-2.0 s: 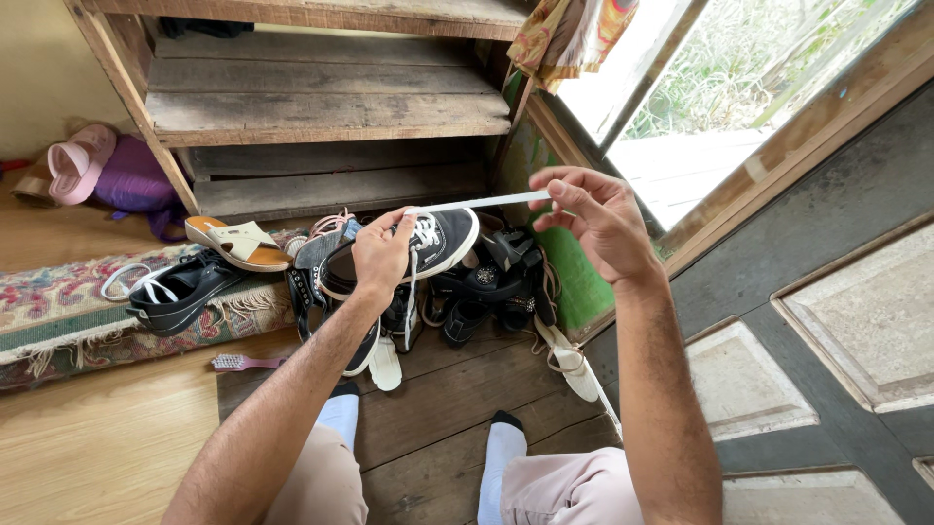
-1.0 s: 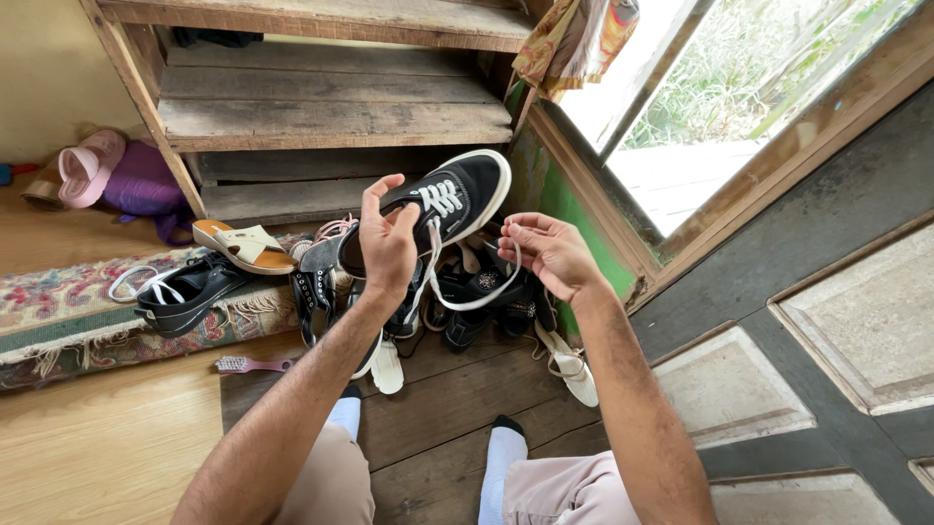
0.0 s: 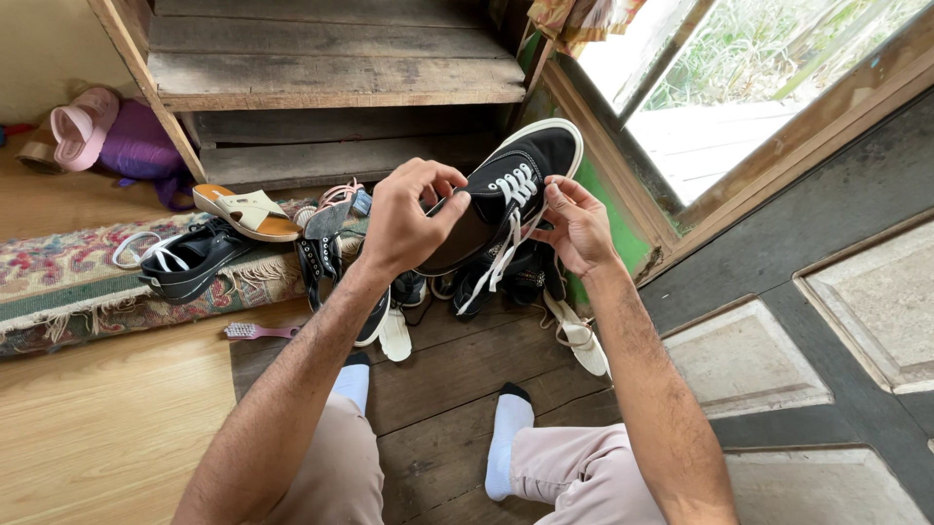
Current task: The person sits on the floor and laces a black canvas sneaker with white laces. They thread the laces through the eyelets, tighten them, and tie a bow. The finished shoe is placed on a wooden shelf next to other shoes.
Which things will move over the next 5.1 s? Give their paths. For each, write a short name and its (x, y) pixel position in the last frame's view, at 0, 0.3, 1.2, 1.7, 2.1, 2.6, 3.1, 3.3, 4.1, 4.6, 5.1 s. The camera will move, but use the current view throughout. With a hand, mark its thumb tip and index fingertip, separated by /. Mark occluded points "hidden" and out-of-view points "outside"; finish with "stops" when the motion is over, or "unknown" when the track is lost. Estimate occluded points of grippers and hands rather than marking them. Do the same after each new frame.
black low-top canvas sneaker: (499, 197) (504, 195) (486, 214) (485, 224) (481, 235) (480, 246) (479, 252) (480, 256) (473, 264) (478, 266) (483, 268)
white shoelace: (515, 204) (512, 207) (497, 222) (495, 227) (497, 228) (495, 238) (495, 246) (494, 249) (487, 252) (503, 255) (504, 269)
left hand: (463, 195)/(461, 183) (484, 211)/(479, 196) (468, 194)/(464, 192) (474, 206)/(471, 203) (476, 218)/(477, 210) (479, 227)/(483, 222) (477, 224)/(481, 219) (478, 224)/(479, 216) (477, 226)/(475, 225) (482, 227)/(484, 223) (487, 246)/(492, 241)
right hand: (553, 188)/(549, 182) (552, 187)/(548, 182) (500, 213)/(499, 201) (489, 216)/(504, 206) (487, 221)/(502, 205) (488, 233)/(482, 216) (490, 233)/(489, 216) (488, 232)/(488, 218) (480, 235)/(488, 223) (483, 244)/(488, 222) (489, 260)/(490, 246)

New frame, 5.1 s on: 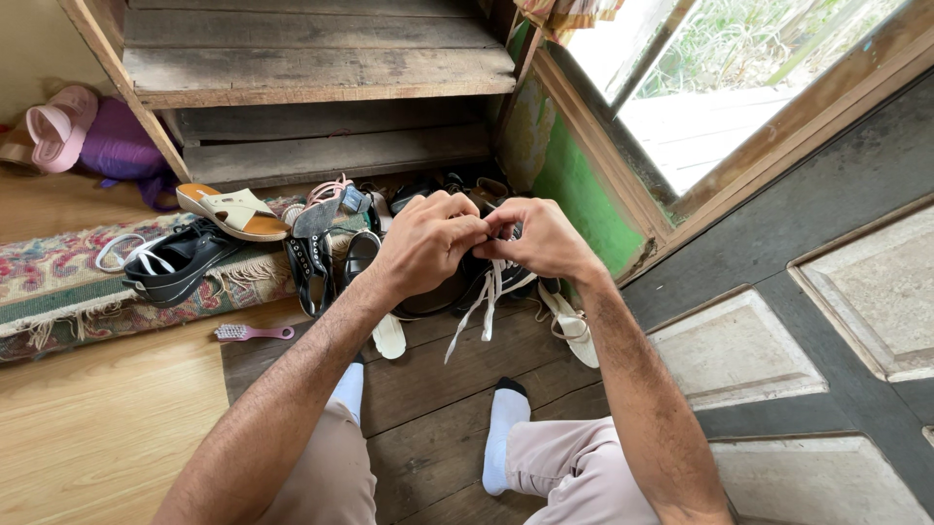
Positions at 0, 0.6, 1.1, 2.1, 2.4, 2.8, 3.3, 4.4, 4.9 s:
black low-top canvas sneaker: (474, 262) (484, 277) (487, 290) (476, 262) (479, 255) (481, 250) (483, 246) (486, 257) (484, 258)
white shoelace: (496, 262) (502, 267) (506, 276) (494, 243) (495, 241) (487, 233) (488, 231) (493, 247) (490, 251)
left hand: (478, 240)/(483, 234) (483, 252)/(489, 246) (491, 266)/(496, 261) (462, 224)/(471, 218) (455, 208)/(463, 197) (373, 157)/(358, 136) (349, 161)/(316, 137) (469, 238)/(463, 236) (465, 231)/(457, 236)
right hand: (481, 254)/(481, 239) (501, 238)/(497, 239) (547, 155)/(534, 162) (527, 196)/(532, 198) (534, 187)/(537, 193) (538, 183)/(542, 190) (541, 180)/(544, 188) (533, 188)/(538, 190) (527, 189)/(533, 190)

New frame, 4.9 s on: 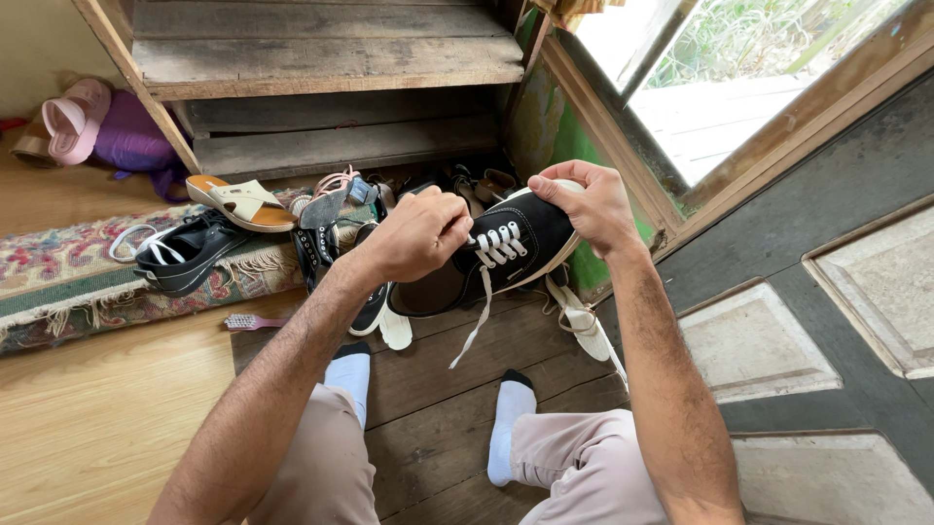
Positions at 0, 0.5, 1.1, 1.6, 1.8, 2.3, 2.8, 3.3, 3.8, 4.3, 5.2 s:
black low-top canvas sneaker: (489, 251) (490, 234) (479, 222) (453, 225) (454, 242) (442, 245) (422, 178) (419, 52) (422, 34) (415, 10) outside
white shoelace: (495, 244) (493, 223) (483, 218) (451, 218) (444, 231) (436, 237) (424, 172) (426, 47) (428, 28) (424, 6) outside
left hand: (470, 224)/(462, 228) (459, 196)/(433, 215) (459, 202)/(472, 220) (434, 187)/(447, 205) (439, 186)/(448, 213) (453, 202)/(442, 224) (446, 150)/(417, 160) (454, 32)/(435, 34) (458, 12)/(437, 17) outside outside
right hand: (533, 182)/(539, 183) (547, 170)/(551, 172) (542, 164)/(548, 165) (518, 189)/(515, 185) (509, 192)/(507, 183) (449, 201)/(440, 198) (453, 132)/(461, 143) (467, 27)/(470, 28) (475, 15)/(466, 15) outside outside

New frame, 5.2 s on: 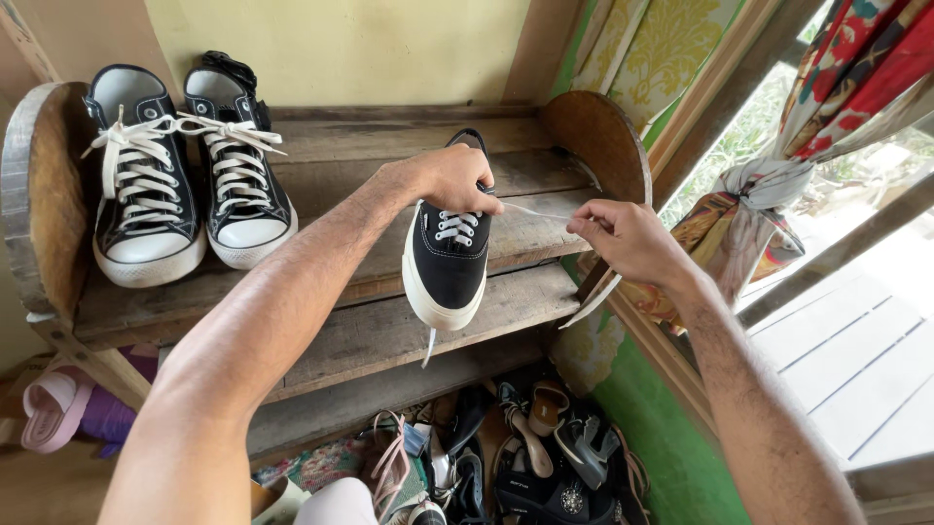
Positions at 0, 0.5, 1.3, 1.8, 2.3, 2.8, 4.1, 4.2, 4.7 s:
black low-top canvas sneaker: (450, 236) (455, 245) (426, 234) (419, 229) (427, 223) (437, 216) (448, 223) stops
white shoelace: (461, 225) (467, 229) (439, 216) (423, 214) (423, 203) (426, 199) (451, 209) stops
left hand: (496, 211)/(467, 205) (496, 214)/(477, 206) (405, 203)/(397, 202) (391, 185)/(385, 183) (386, 182)/(386, 178) (398, 200)/(382, 188) (406, 153)/(407, 149) (418, 157)/(419, 151) (464, 165)/(464, 159)
right hand: (574, 228)/(576, 229) (601, 231)/(601, 229) (601, 206)/(590, 212) (477, 272)/(470, 283) (471, 247)/(465, 262) (495, 227)/(485, 244) (613, 196)/(607, 177) (626, 197)/(618, 176) (636, 212)/(628, 200)

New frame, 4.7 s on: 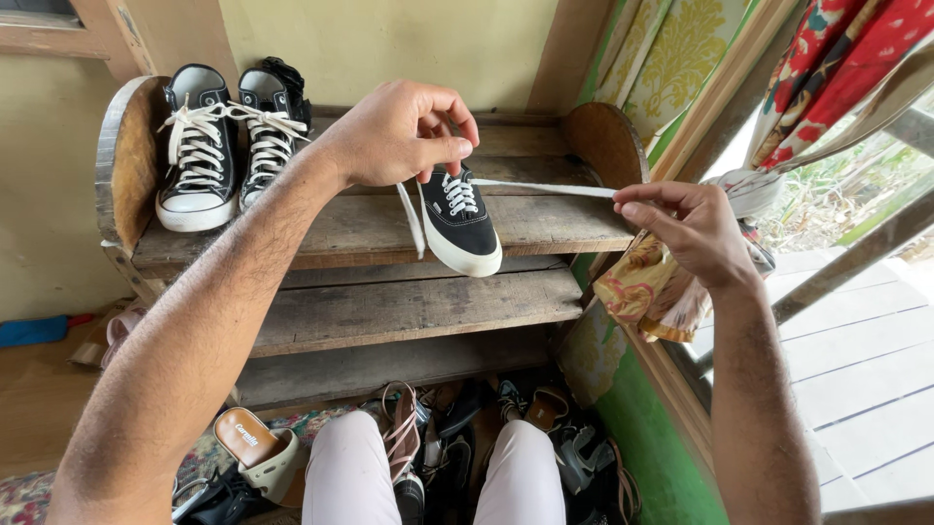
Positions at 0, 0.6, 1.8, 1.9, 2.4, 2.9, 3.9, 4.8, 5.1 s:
white shoelace: (463, 190) (491, 182) (570, 179) (579, 178) (585, 195) (595, 206) (565, 229) (548, 215) (541, 218)
left hand: (466, 151)/(468, 147) (520, 155)/(521, 154) (609, 168)/(594, 170) (625, 171)/(600, 167) (640, 138)/(619, 149) (678, 152)/(657, 149) (666, 182)/(645, 179) (657, 179)/(646, 175) (564, 180)/(572, 178)
right hand: (628, 211)/(623, 200) (651, 191)/(639, 194) (695, 179)/(673, 180) (697, 183)/(684, 179) (672, 211)/(677, 206) (669, 224)/(671, 215) (567, 245)/(557, 238) (582, 203)/(577, 188) (589, 192)/(581, 183)

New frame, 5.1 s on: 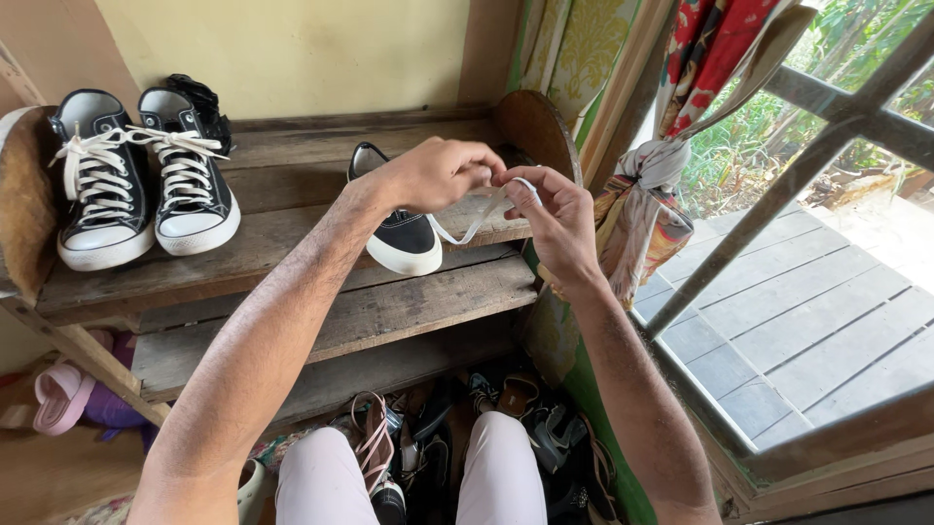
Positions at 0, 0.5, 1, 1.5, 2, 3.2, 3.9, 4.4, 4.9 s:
white shoelace: (471, 216) (449, 197) (431, 204) (406, 197) (388, 205) (399, 208) (402, 206) (396, 207) (389, 203)
left hand: (488, 176)/(499, 174) (453, 203)/(446, 187) (423, 166)/(414, 148) (369, 194)/(372, 159) (208, 250)/(215, 235) (374, 221)/(371, 221) (341, 218)/(336, 223) (346, 231)/(344, 239) (358, 190)/(359, 188)
right hand: (511, 185)/(503, 177) (481, 164)/(486, 160) (445, 189)/(436, 187) (448, 169)/(439, 166) (493, 147)/(487, 144) (431, 204)/(432, 206) (467, 185)/(468, 187) (469, 188)/(477, 195) (485, 133)/(479, 141)

